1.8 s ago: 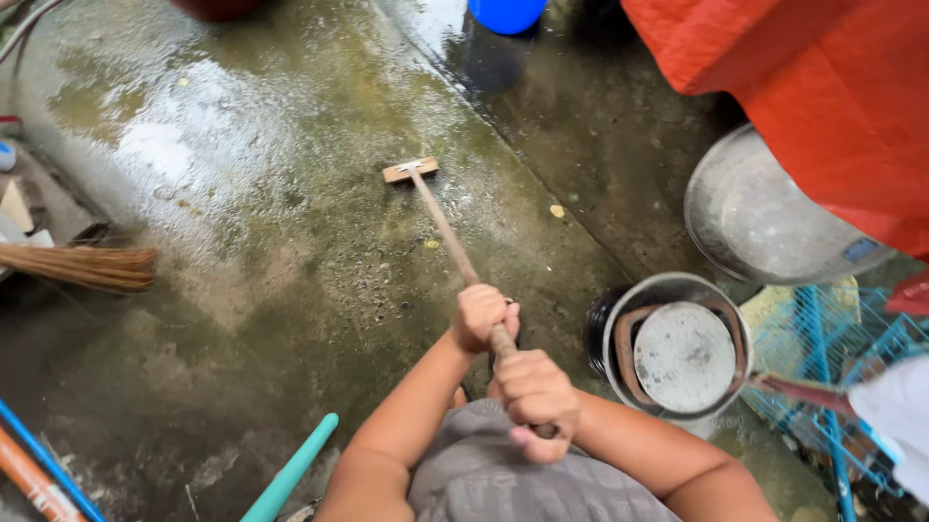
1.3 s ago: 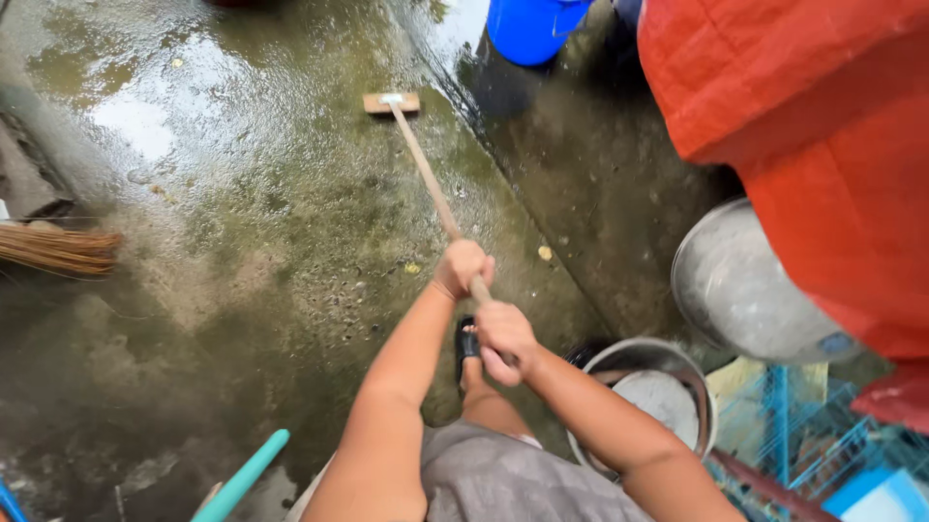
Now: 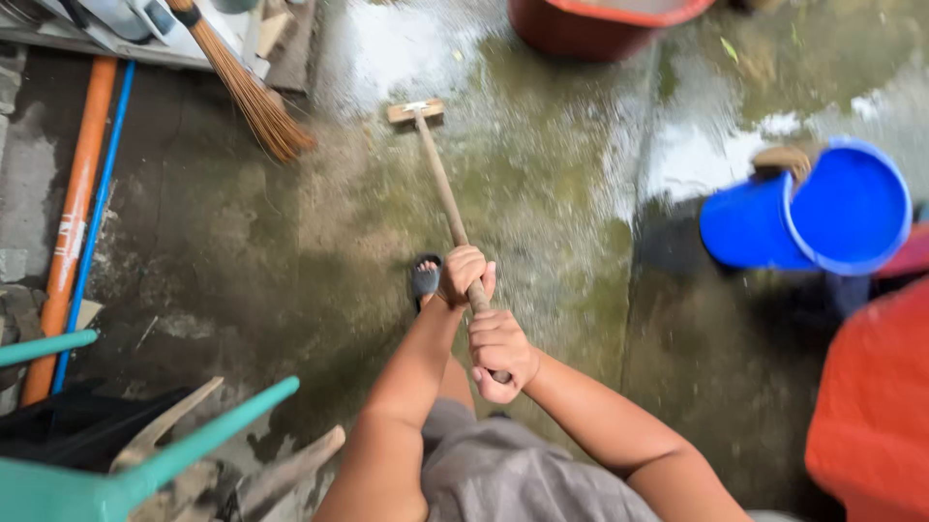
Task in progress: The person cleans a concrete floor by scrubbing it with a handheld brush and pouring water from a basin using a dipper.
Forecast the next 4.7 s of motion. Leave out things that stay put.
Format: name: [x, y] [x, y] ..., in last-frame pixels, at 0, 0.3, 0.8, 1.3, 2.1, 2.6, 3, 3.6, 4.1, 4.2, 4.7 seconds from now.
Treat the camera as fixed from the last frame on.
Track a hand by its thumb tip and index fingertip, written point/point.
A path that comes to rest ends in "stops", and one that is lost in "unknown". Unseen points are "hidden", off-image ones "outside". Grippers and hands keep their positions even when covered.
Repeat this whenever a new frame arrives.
long-handled wooden scrub brush: [443, 188] outside outside [319, 299] [409, 200] outside outside outside outside outside [521, 75]
left hand: [491, 264]/[475, 282] [457, 121]/[443, 133] [404, 49]/[394, 63] [434, 338]/[419, 355] [471, 291]/[451, 301] [452, 26]/[438, 39] outside [484, 9]/[464, 24] [486, 16]/[472, 23] [495, 59]/[478, 66] [540, 240]/[515, 239]
right hand: [478, 374]/[491, 369] [433, 171]/[441, 170] [364, 77]/[374, 79] [411, 479]/[423, 478] [435, 394]/[442, 394] [418, 46]/[422, 46] outside [428, 13]/[439, 10] [438, 27]/[445, 32] [449, 75]/[455, 80] [460, 273]/[469, 275]

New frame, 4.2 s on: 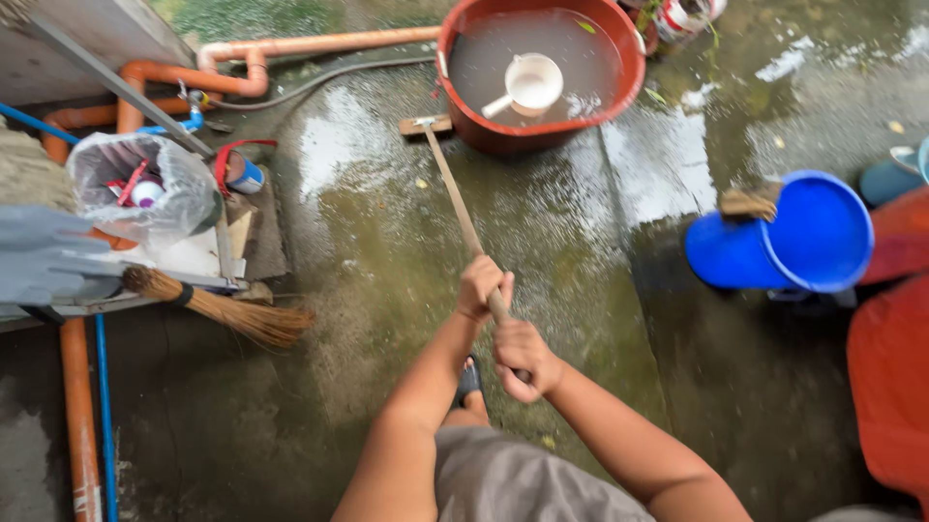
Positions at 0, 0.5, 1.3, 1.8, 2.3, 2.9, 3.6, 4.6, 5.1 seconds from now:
long-handled wooden scrub brush: [454, 197] [570, 337] [423, 219] [310, 161] [124, 117] [149, 145] [218, 211] stops
white plastic dipper: [533, 83] [533, 83] [533, 83] [533, 83] [533, 83] [533, 83] [533, 83] [505, 102] [486, 114]
left hand: [509, 274]/[496, 287] [632, 467]/[609, 473] [504, 272]/[481, 298] [277, 93]/[280, 141] [30, 20]/[54, 50] [46, 77]/outside [414, 82]/[403, 50] [457, 113]/[450, 91] [394, 182]/[389, 156]
right hand: [506, 364]/[513, 367] outside [520, 414]/[537, 409] [340, 123]/[295, 71] [180, 157]/[156, 142] [120, 133]/[97, 84] [480, 125]/[478, 128] [500, 144]/[507, 146] [472, 170]/[475, 170]

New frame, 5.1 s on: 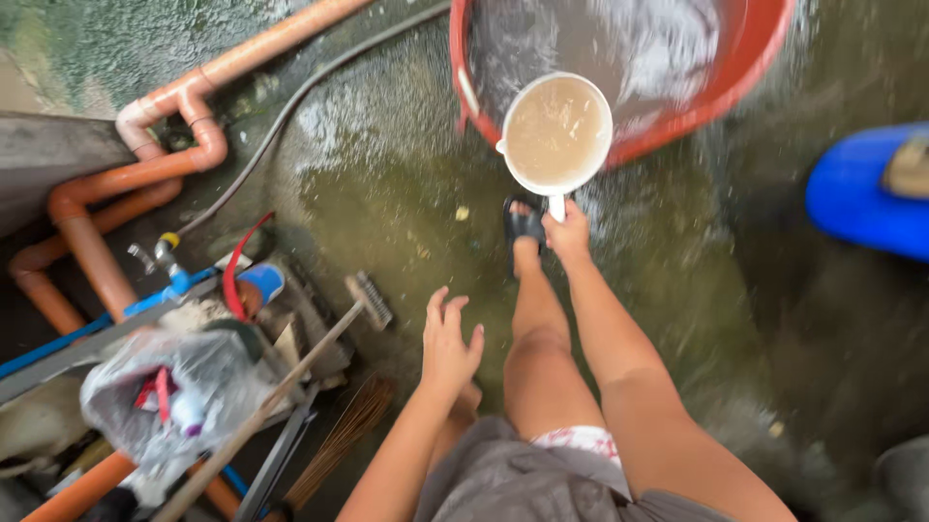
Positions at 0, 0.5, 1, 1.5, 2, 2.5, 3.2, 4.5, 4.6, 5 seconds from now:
white plastic dipper: [556, 135] [447, 363] [433, 432] [495, 371] [435, 461] [528, 407] [587, 377] [571, 90] [560, 88] [539, 123]
left hand: [478, 327]/[463, 296] [435, 422]/[424, 403] [454, 473]/[452, 456] [468, 487]/[469, 470] [478, 500]/[483, 484] [509, 498]/[520, 484] [527, 456]/[538, 440] [535, 239]/[532, 216] [531, 245]/[527, 222] [513, 282]/[507, 261]
right hand: [545, 211]/[549, 209] [475, 405]/[480, 394] [441, 459]/[448, 456] [480, 403]/[485, 404] [478, 469]/[472, 452] [535, 418]/[531, 420] [554, 407]/[567, 391] [566, 147]/[581, 124] [560, 154]/[570, 138] [553, 203]/[560, 173]

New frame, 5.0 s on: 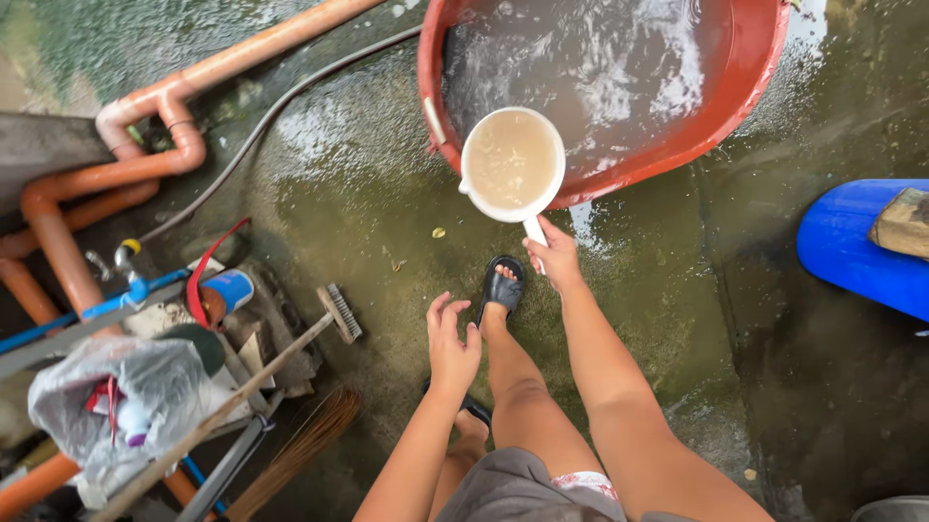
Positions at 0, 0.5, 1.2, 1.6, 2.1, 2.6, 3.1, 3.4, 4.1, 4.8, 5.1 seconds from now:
white plastic dipper: [512, 165] [407, 358] [391, 298] [382, 331] [410, 374] [397, 214] [589, 129] [536, 128] [443, 294] [363, 292] [344, 258]
left hand: [471, 326]/[466, 305] [422, 441]/[413, 424] [420, 438]/[409, 423] [416, 435]/[403, 420] [433, 419]/[422, 401] [454, 382]/[444, 362] [494, 335]/[488, 318] [484, 350]/[479, 328] [420, 401]/[410, 383] [378, 427]/[366, 413] [370, 422]/[358, 407]
right hand: [526, 243]/[536, 213] [452, 412]/[444, 382] [409, 328]/[409, 328] [413, 379]/[413, 354] [436, 370]/[433, 374] [452, 278]/[448, 259] [579, 183]/[600, 164] [527, 184]/[532, 176] [472, 367]/[473, 334] [375, 315]/[376, 317] [368, 319]/[374, 291]

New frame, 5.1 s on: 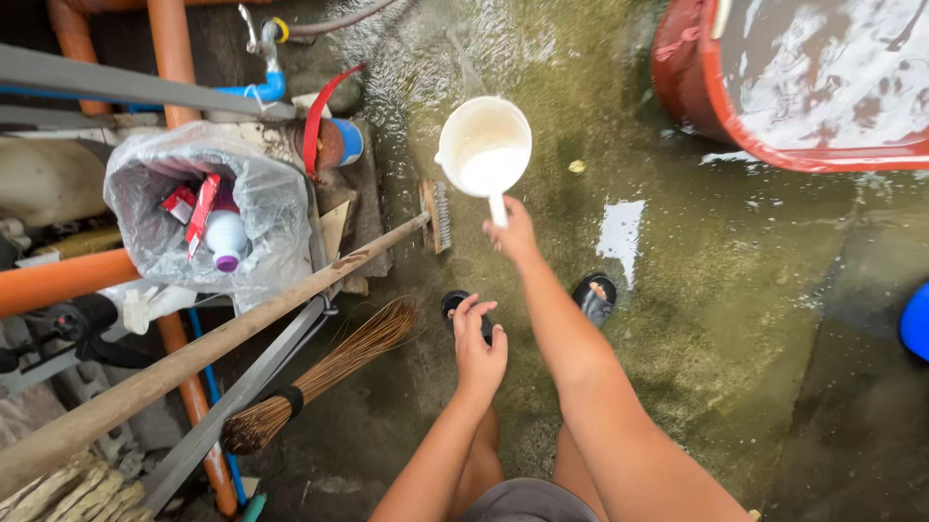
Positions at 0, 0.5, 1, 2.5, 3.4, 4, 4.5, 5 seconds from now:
white plastic dipper: [485, 148] [462, 271] [598, 225] [741, 129] [668, 373] [693, 503] outside outside
left hand: [497, 329]/[491, 307] [531, 341]/[531, 316] [601, 352]/[611, 328] [706, 281]/[719, 254] [633, 453]/[647, 439] outside outside outside
right hand: [486, 225]/[498, 198] [482, 317]/[481, 312] [618, 285]/[602, 275] [709, 228]/[724, 200] [654, 383]/[651, 382] outside/[651, 510] outside outside

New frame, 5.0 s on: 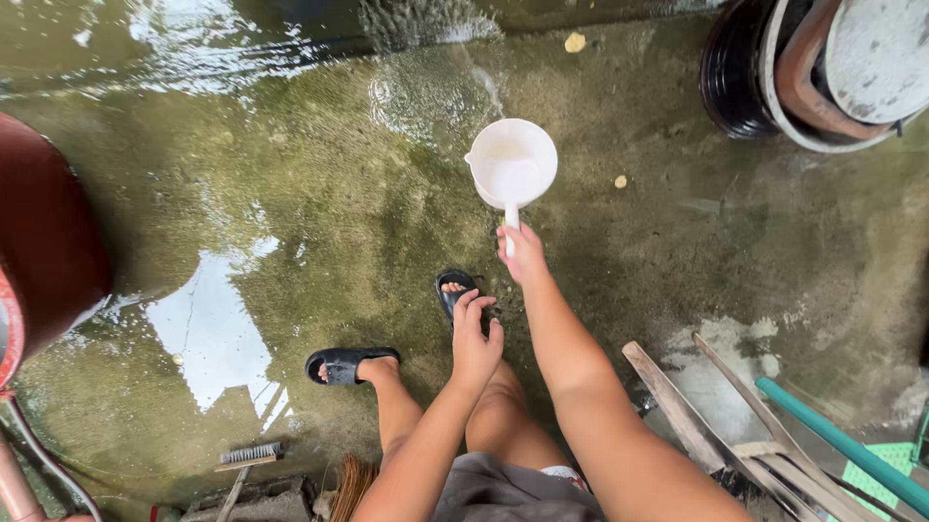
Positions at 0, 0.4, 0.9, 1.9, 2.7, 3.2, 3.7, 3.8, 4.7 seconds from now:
long-handled wooden scrub brush: [235, 490] [235, 490] [235, 490] [235, 490] [235, 490] outside outside outside outside
white plastic dipper: [512, 164] [527, 259] [354, 221] [311, 430] outside outside outside outside outside
left hand: [492, 322]/[490, 301] [462, 333]/[456, 312] [328, 369]/[314, 351] [326, 488]/[310, 496] outside outside outside outside outside
right hand: [504, 225]/[504, 222] [511, 297]/[510, 292] [332, 255]/[331, 254] [325, 459]/[335, 455] outside outside outside outside outside

